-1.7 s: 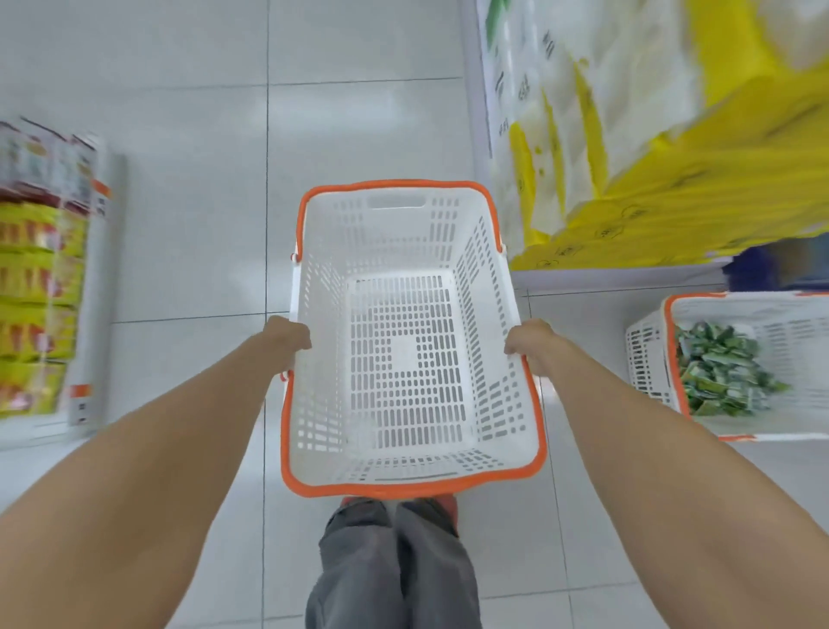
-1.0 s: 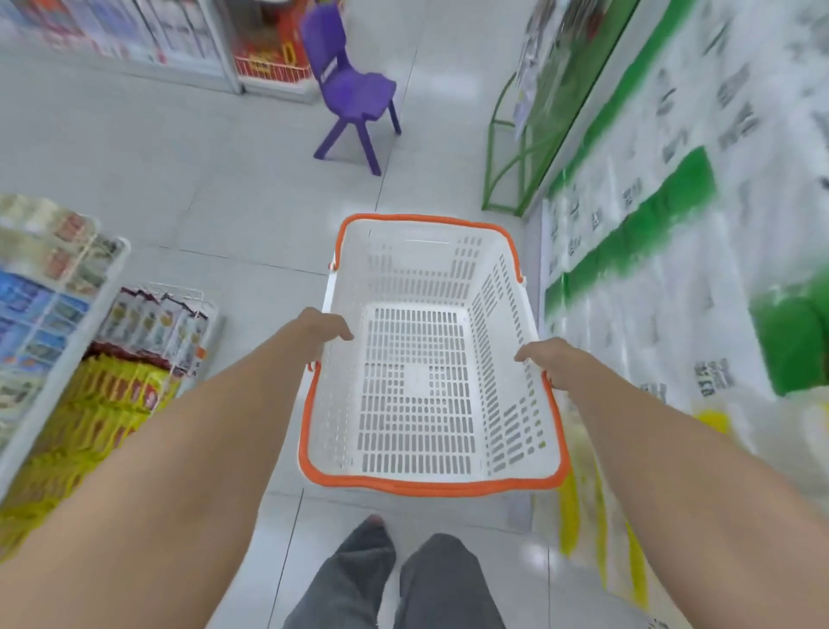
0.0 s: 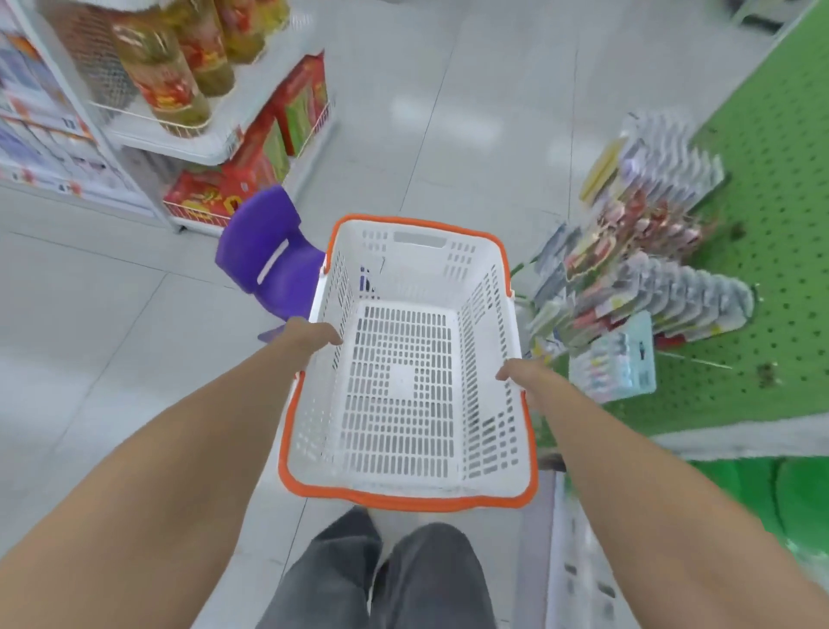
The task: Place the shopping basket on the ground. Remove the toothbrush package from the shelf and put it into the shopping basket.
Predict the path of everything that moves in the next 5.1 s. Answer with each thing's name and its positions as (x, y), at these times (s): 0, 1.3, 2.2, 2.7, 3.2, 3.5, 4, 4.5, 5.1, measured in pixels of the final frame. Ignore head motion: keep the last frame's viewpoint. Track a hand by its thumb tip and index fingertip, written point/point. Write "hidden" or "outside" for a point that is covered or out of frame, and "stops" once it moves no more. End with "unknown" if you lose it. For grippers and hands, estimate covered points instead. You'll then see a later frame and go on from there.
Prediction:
white shopping basket with orange handles: (407, 370) (431, 163) (429, 189) (439, 179) (454, 174) stops
left hand: (341, 346)/(316, 343) (392, 187)/(388, 193) (396, 222)/(389, 225) (424, 210)/(419, 209) (488, 209)/(487, 205) (499, 226)/(498, 222) (535, 190)/(544, 194) (597, 162)/(612, 164) (612, 146)/(616, 149)
right hand: (497, 382)/(517, 371) (467, 166)/(468, 169) (478, 218)/(494, 204) (482, 199)/(481, 192) (512, 228)/(510, 225) (519, 251)/(516, 247) (545, 224)/(551, 220) (581, 166)/(619, 171) (594, 169)/(632, 159)

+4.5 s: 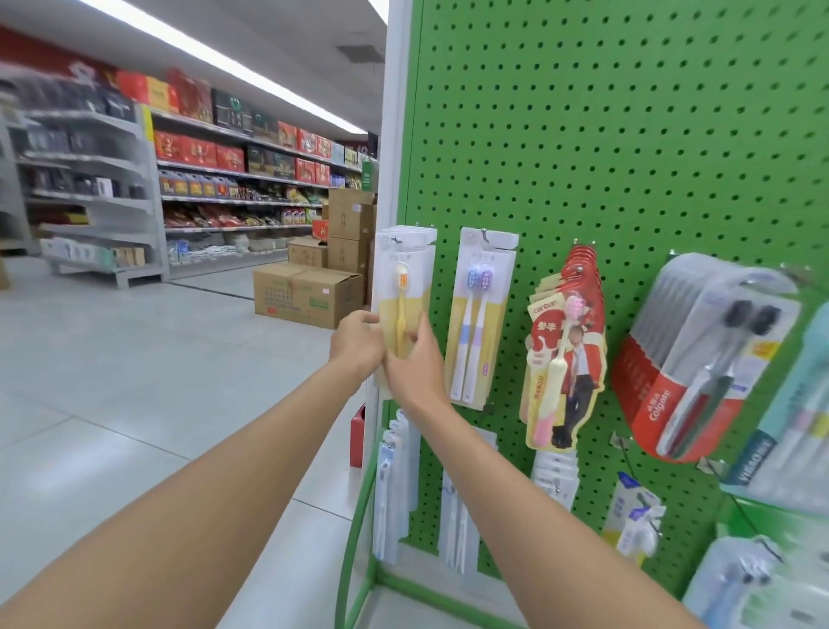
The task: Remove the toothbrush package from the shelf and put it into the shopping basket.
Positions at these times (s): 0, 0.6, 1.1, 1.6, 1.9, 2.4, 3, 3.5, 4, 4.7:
yellow toothbrush package: (403, 315) (387, 310) (386, 403) (419, 491) (422, 479) (397, 472) (384, 486) (406, 518) (408, 544) (412, 541)
left hand: (371, 330)/(381, 321) (367, 302)/(374, 302) (364, 392)/(374, 394) (405, 480)/(412, 482) (402, 463)/(411, 462) (374, 452)/(377, 443) (387, 484)/(384, 455) (411, 510)/(426, 495) (412, 496)/(420, 470) (426, 495)/(437, 476)
right hand: (380, 342)/(426, 306) (411, 325)/(435, 281) (397, 379)/(411, 348) (441, 422)/(422, 439) (428, 466)/(407, 489) (396, 586)/(395, 558) (385, 584)/(414, 475) (447, 482)/(432, 478) (440, 495)/(429, 496) (446, 501)/(434, 493)

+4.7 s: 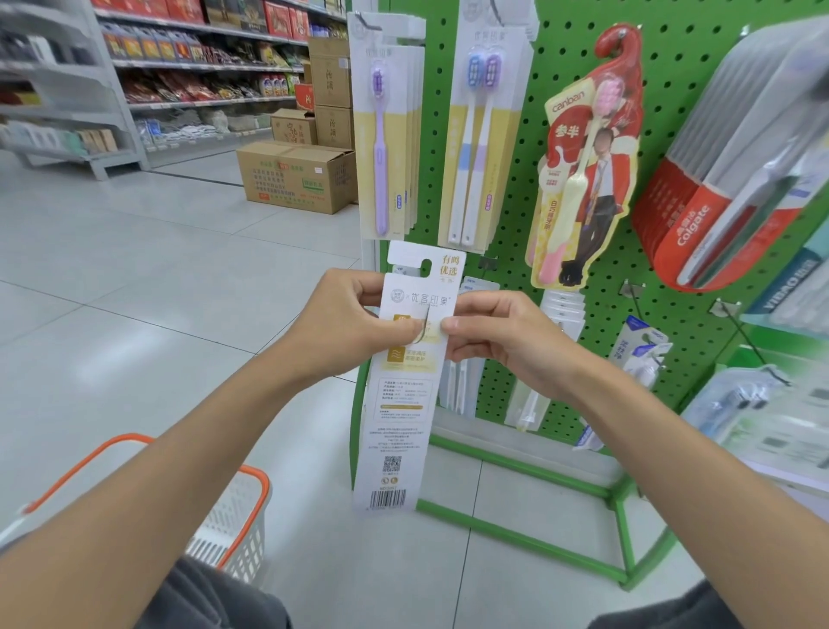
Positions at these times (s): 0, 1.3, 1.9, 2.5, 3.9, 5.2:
yellow toothbrush package: (408, 376) (394, 360) (257, 433) outside hidden hidden
purple toothbrush package: (381, 132) (381, 132) (381, 132) (381, 132) (381, 132) (376, 273)
left hand: (419, 325)/(429, 301) (349, 344)/(323, 344) (209, 434)/(190, 448) outside (331, 275)/(332, 270) (357, 258)/(359, 263)
right hand: (440, 331)/(428, 322) (454, 345)/(447, 347) (317, 407)/(311, 400) (193, 543)/(199, 535) (411, 262)/(399, 252) (386, 259)/(388, 254)

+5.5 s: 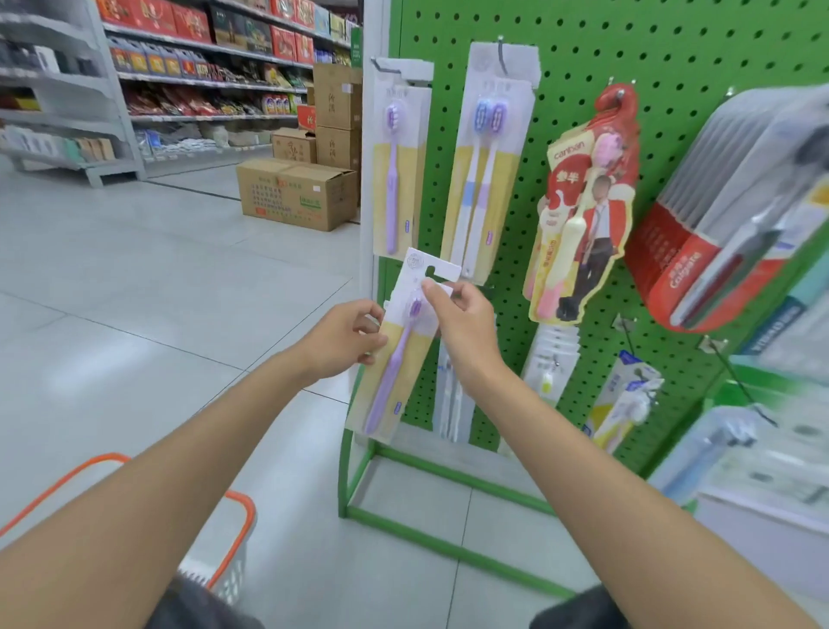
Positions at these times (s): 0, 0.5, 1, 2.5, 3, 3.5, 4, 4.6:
purple toothbrush package: (402, 345) (422, 365) (403, 343) (440, 400) (444, 398) (427, 364) (411, 367) (309, 411)
left hand: (384, 338)/(385, 334) (403, 349)/(410, 345) (375, 329)/(374, 315) (452, 338)/(465, 310) (454, 337)/(470, 315) (426, 339)/(436, 412) (388, 350)/(365, 357) (273, 395)/(244, 414)
right hand: (426, 284)/(428, 298) (456, 311)/(434, 332) (401, 434)/(398, 410) (479, 314)/(471, 328) (486, 320)/(471, 330) (485, 312)/(466, 319) (483, 333)/(459, 336) (378, 390)/(370, 388)

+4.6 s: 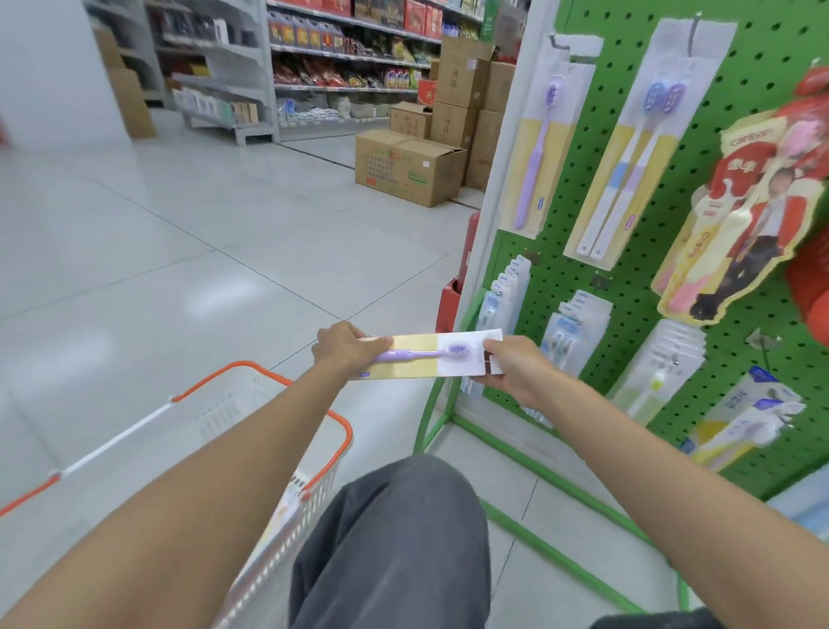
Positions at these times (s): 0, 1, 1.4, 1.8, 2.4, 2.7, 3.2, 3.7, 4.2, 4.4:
purple toothbrush package: (425, 355) (257, 524) (262, 535) hidden hidden hidden hidden hidden hidden hidden
purple toothbrush package: (541, 136) (541, 136) (541, 136) (541, 136) (541, 136) (533, 143) (545, 139) (490, 256) (502, 325) (502, 330)
left hand: (395, 336)/(368, 348) (235, 544)/(215, 555) (233, 550)/(228, 551) (352, 396)/(335, 400) (478, 183)/(478, 172) (524, 144)/(529, 130) (515, 137)/(523, 132) (477, 245)/(482, 250) (491, 312)/(495, 316) (490, 313)/(495, 317)
right hand: (487, 350)/(480, 347) (303, 474)/(305, 459) (297, 444)/(291, 447) (412, 358)/(406, 364) (544, 188)/(569, 153) (544, 147)/(547, 140) (574, 117)/(556, 122) (509, 230)/(507, 232) (535, 272)/(514, 287) (528, 290)/(504, 304)

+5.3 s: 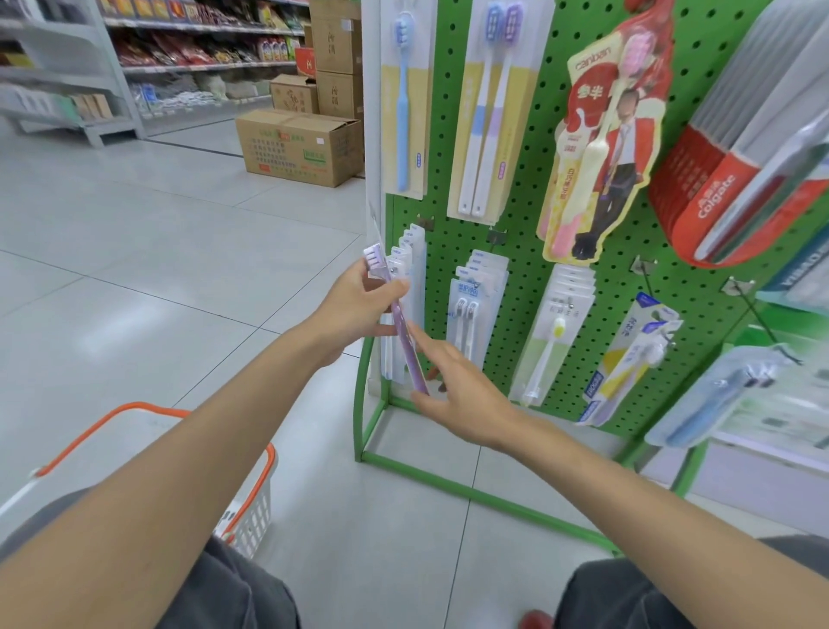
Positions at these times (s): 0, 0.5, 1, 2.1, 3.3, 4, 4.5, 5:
purple toothbrush package: (400, 324) (433, 342) (428, 346) (444, 326) (284, 383) (165, 566) (184, 588) (184, 588)
left hand: (405, 281)/(404, 271) (437, 308)/(449, 286) (438, 302)/(455, 275) (421, 323)/(420, 367) (265, 377)/(225, 399) (148, 577)/(117, 620) (161, 560)/(151, 564) (275, 339)/(270, 341)
right hand: (404, 391)/(405, 320) (469, 287)/(450, 286) (471, 289)/(450, 283) (531, 247)/(477, 275) (353, 355)/(342, 347) (209, 494)/(212, 486) (214, 466)/(203, 467) (340, 307)/(331, 308)

